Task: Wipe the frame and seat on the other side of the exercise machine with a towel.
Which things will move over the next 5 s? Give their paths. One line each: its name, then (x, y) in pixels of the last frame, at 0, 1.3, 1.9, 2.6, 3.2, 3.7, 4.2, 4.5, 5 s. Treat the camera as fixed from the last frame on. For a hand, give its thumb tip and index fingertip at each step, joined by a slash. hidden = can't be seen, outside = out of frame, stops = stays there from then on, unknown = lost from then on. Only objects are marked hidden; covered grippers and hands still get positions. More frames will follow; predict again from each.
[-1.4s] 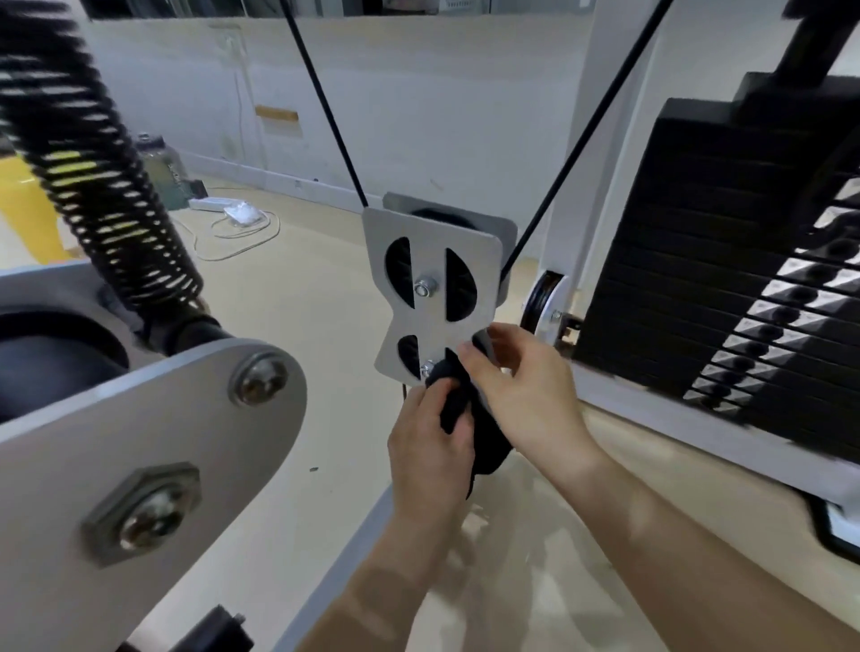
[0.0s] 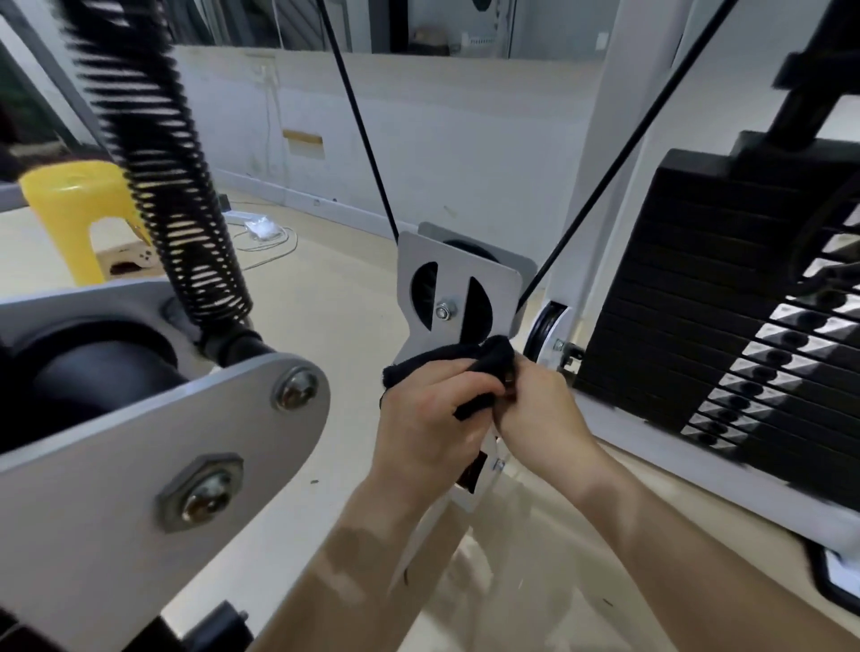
black towel: (464, 370) (477, 331) (489, 342) (450, 385) (494, 303) (485, 319) (459, 326) (495, 347) (480, 451)
left hand: (477, 393)/(499, 385) (463, 332)/(477, 314) (501, 373)/(500, 342) (470, 373)/(476, 351) (456, 292)/(450, 298) (451, 304)/(448, 296) (433, 304)/(417, 294) (447, 300)/(426, 275) (450, 301)/(437, 278)
right hand: (495, 382)/(483, 379) (522, 290)/(515, 288) (549, 283)/(523, 280) (438, 344)/(429, 301) (501, 290)/(492, 272) (484, 315)/(470, 302) (462, 281)/(429, 267) (533, 346)/(490, 333) (479, 416)/(463, 397)

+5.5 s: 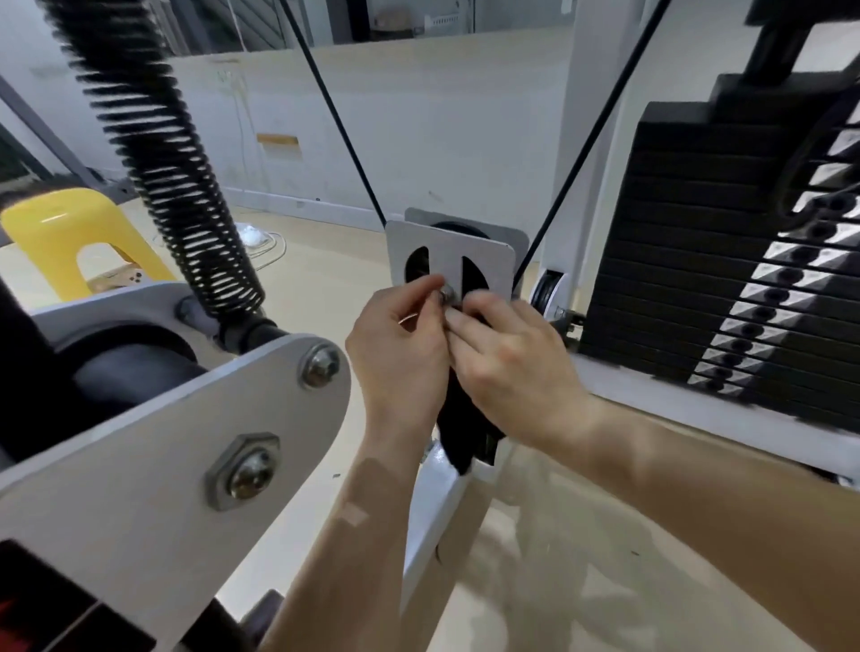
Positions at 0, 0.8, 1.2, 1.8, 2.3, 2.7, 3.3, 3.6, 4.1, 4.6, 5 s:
black towel: (468, 410) (546, 360) (541, 412) (511, 326) (493, 263) (489, 301) (512, 312) (502, 392) (539, 437) (536, 435) (478, 401)
left hand: (433, 297)/(442, 271) (516, 285)/(490, 211) (515, 245)/(505, 260) (501, 238)/(493, 268) (464, 244)/(438, 254) (472, 236)/(444, 249) (478, 223)/(442, 235) (532, 307)/(459, 287) (499, 337)/(482, 358) (494, 356)/(461, 357) (494, 364)/(481, 371)
right hand: (455, 333)/(452, 335) (540, 296)/(512, 245) (499, 348)/(534, 344) (491, 273)/(463, 241) (477, 209)/(471, 180) (481, 267)/(467, 231) (514, 301)/(482, 251) (512, 373)/(464, 340) (520, 408)/(492, 378) (521, 404)/(493, 381) (482, 396)/(440, 361)

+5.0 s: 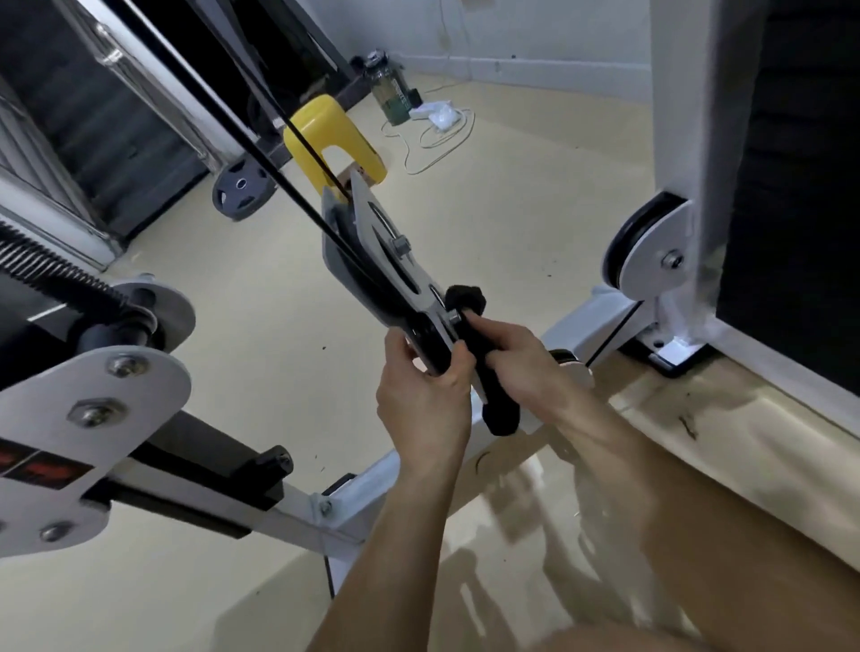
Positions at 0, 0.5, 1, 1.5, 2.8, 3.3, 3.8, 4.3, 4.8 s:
black towel: (484, 360) (496, 375) (542, 385) (602, 378) (557, 352) (561, 329) (645, 291) (648, 276) (667, 227)
left hand: (459, 336)/(437, 342) (480, 376)/(428, 343) (557, 439)/(555, 385) (581, 403)/(579, 381) (571, 408)/(578, 361) (586, 382)/(573, 344) (650, 275)/(621, 258) (637, 318)/(642, 292) (665, 175)/(666, 196)
right hand: (490, 355)/(452, 312) (523, 424)/(488, 389) (561, 429)/(555, 401) (583, 401)/(570, 404) (559, 388)/(551, 354) (618, 447)/(607, 458) (669, 319)/(662, 275) (648, 312)/(644, 284) (623, 333)/(645, 262)

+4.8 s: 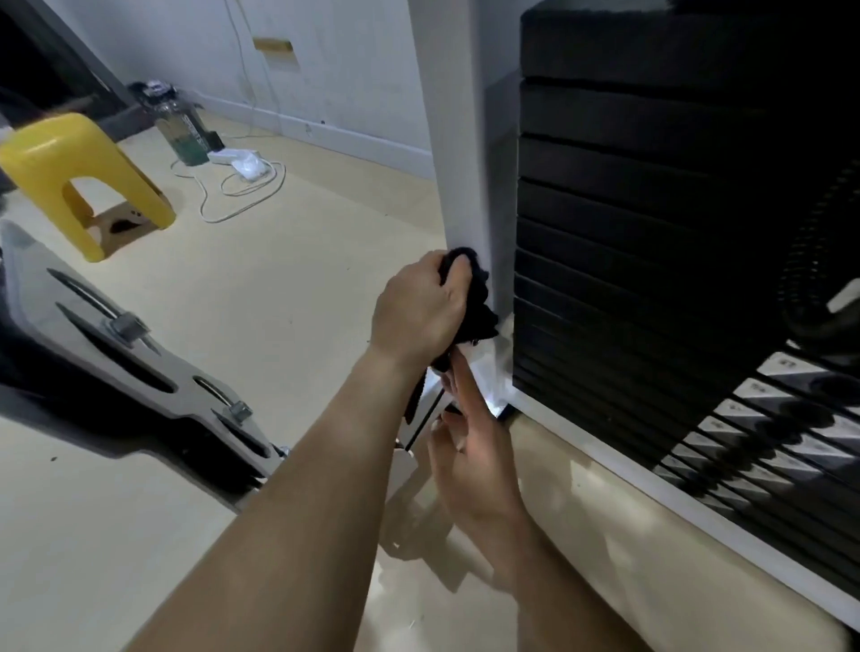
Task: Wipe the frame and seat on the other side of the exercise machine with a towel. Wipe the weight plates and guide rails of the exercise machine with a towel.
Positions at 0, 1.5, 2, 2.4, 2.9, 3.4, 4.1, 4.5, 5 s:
black towel: (465, 307) (473, 341) (478, 366) (475, 375) (469, 395) (467, 401) (489, 404) (577, 458) (513, 410)
left hand: (458, 259)/(461, 277) (458, 383)/(480, 373) (464, 409)/(481, 395) (500, 401)/(495, 364) (486, 435)/(485, 426) (490, 418)/(482, 389) (494, 441)/(503, 403) (605, 516)/(614, 497) (483, 447)/(506, 401)
right hand: (437, 417)/(449, 342) (450, 349)/(444, 344) unknown

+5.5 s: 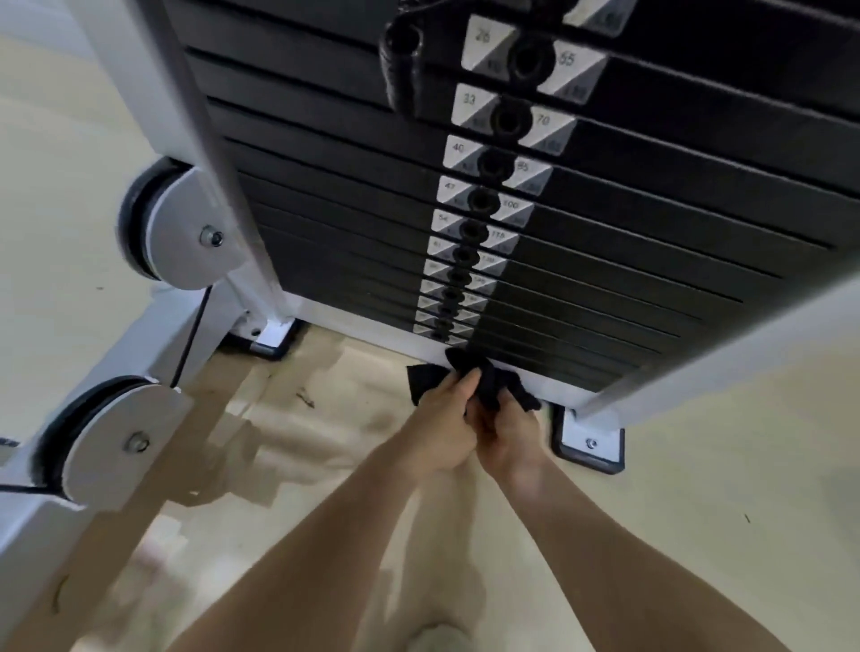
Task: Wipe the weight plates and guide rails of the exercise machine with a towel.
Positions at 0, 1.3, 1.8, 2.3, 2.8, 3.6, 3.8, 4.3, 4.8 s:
black towel: (470, 379) (567, 422) (569, 420) (610, 418) (637, 407) outside outside outside hidden
left hand: (469, 413)/(475, 360) (608, 465)/(578, 403) (597, 459)/(574, 398) (635, 463)/(623, 410) (652, 443)/(642, 410) outside outside outside outside
right hand: (488, 391)/(485, 390) (615, 433)/(594, 430) (601, 431)/(587, 455) (663, 424)/(639, 415) (673, 408)/(651, 408) outside outside outside unknown

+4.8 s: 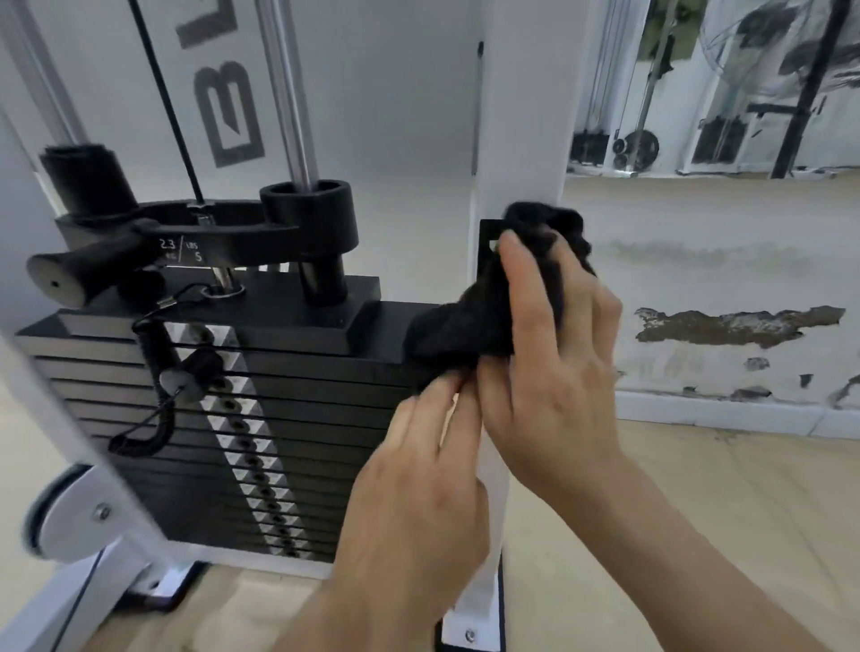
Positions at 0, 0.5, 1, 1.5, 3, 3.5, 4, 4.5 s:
black towel: (494, 302) (482, 252) (482, 123) (476, 162) outside outside (515, 232) (550, 445)
left hand: (454, 468)/(473, 393) (380, 351)/(411, 307) (476, 172)/(464, 140) (478, 171)/(439, 129) (520, 126)/(454, 38) (509, 161)/(390, 25) (478, 201)/(479, 154) (571, 351)/(567, 314)
right hand: (491, 325)/(499, 245) (443, 261)/(429, 234) (430, 104)/(456, 82) (468, 153)/(515, 144) outside outside (559, 217)/(501, 199) (520, 458)/(514, 473)

